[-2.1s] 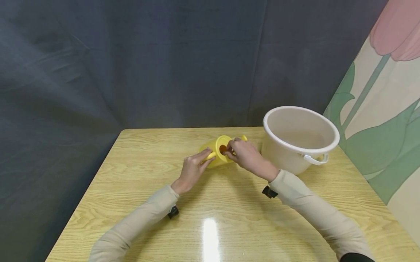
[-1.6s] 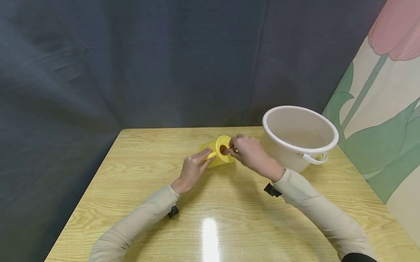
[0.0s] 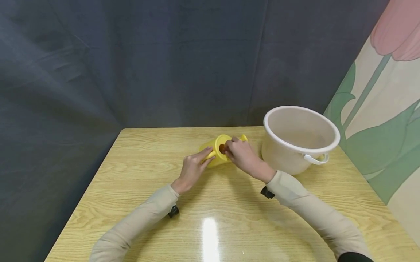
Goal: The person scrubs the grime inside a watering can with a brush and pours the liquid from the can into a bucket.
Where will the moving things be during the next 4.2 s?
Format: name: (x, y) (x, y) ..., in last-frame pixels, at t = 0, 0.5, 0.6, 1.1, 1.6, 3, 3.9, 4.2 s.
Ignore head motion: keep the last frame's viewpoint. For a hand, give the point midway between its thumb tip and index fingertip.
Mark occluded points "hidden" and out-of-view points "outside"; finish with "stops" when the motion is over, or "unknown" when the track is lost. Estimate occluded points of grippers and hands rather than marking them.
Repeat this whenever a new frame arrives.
right hand: (231, 152) (234, 148) (234, 148) (233, 148) (235, 145) (233, 144) stops

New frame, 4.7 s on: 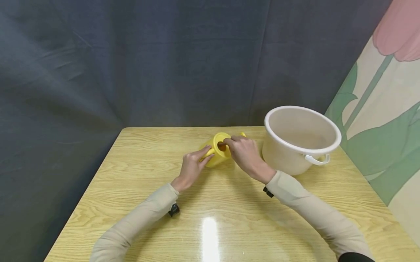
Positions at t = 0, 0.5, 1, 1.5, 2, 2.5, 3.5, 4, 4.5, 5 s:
right hand: (232, 143) (237, 143) (232, 142) (236, 140) (233, 143) (228, 142) (224, 143) (228, 140) (230, 139) (233, 136)

